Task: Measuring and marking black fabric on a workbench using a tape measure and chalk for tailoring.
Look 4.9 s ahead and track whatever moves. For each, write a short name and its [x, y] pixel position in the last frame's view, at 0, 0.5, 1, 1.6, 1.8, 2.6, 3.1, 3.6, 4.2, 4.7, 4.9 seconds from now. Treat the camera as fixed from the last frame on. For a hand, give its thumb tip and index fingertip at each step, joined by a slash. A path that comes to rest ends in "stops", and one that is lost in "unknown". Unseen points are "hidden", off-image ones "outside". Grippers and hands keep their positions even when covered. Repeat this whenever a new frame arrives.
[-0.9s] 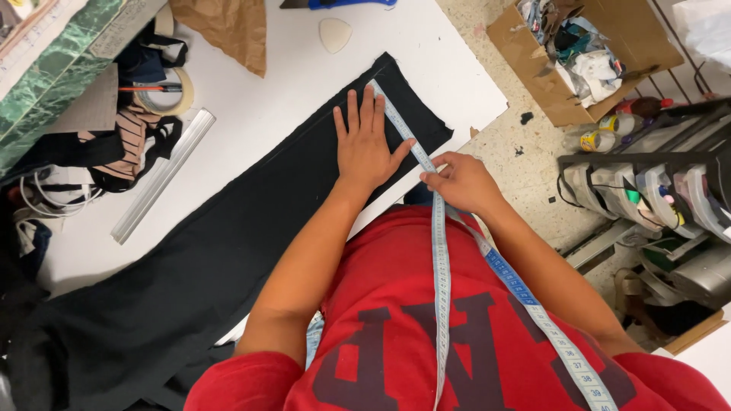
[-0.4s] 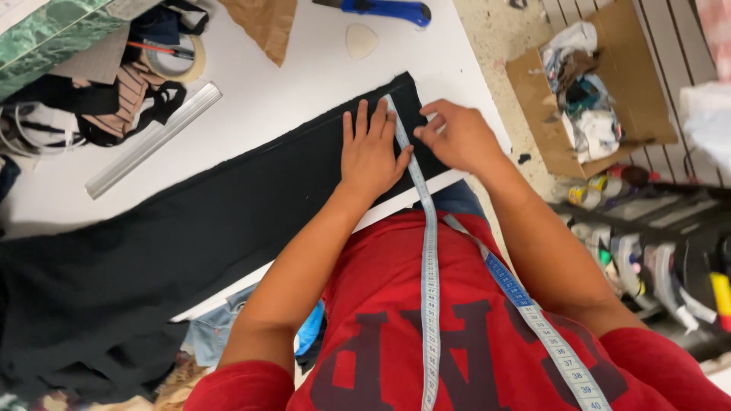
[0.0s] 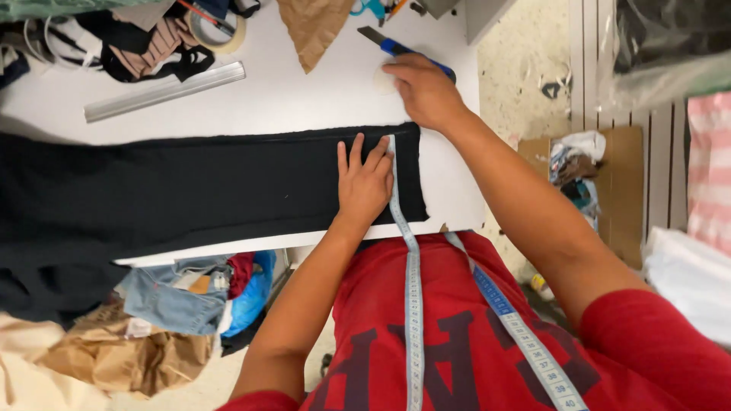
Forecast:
black trousers: [171, 200] [171, 200] [171, 200] [171, 200] [171, 200] [171, 200] [171, 200] [171, 200] [162, 213] [145, 214] [131, 205]
white tailor's chalk: [387, 106] [392, 135] [394, 141] [445, 93] [456, 101] hidden hidden [238, 80] [309, 181] [183, 157] [187, 160]
blue and white tape measure: [412, 268] [430, 269] [442, 280] [435, 268] [383, 307] stops
left hand: [387, 166]/[392, 156] [391, 167]/[387, 159] [393, 167]/[390, 159] [402, 173]/[398, 158] [449, 206]/[449, 198] [395, 209]/[383, 181] [333, 172]/[320, 143] [328, 171]/[281, 149] [125, 234]/[110, 266] [106, 262]/[110, 276] [131, 199]/[102, 199]
right hand: [399, 85]/[385, 72] [397, 135]/[389, 130] [403, 143]/[404, 136] [443, 99]/[428, 92] [435, 84]/[439, 84] [232, 70]/[224, 64] [244, 92]/[231, 76] [230, 89]/[225, 80] [282, 157]/[272, 154] [141, 158]/[132, 159] [154, 155]/[127, 158]

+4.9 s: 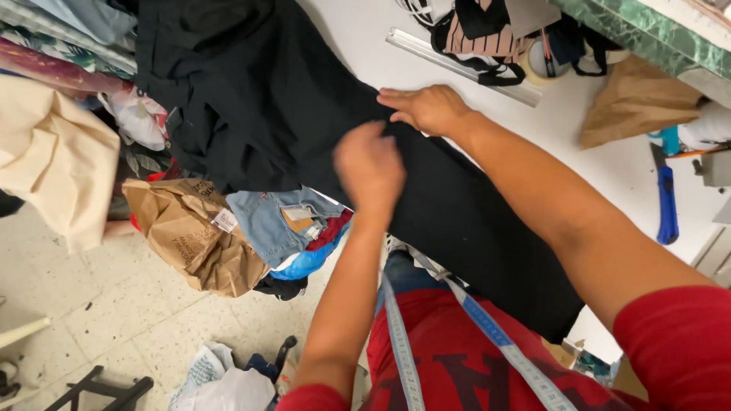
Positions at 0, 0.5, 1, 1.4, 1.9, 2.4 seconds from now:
white tailor's chalk: [425, 134] [467, 199] [476, 215] [560, 272] [565, 275] [579, 216]
left hand: [384, 139]/[372, 125] [439, 158]/[431, 125] [461, 175]/[457, 142] [503, 225]/[514, 192] [505, 216]/[494, 182] [519, 240]/[506, 206]
right hand: [404, 110]/[381, 96] [450, 165]/[451, 149] [469, 191]/[471, 164] [551, 251]/[551, 238] [558, 260]/[557, 241] [555, 188]/[554, 191]

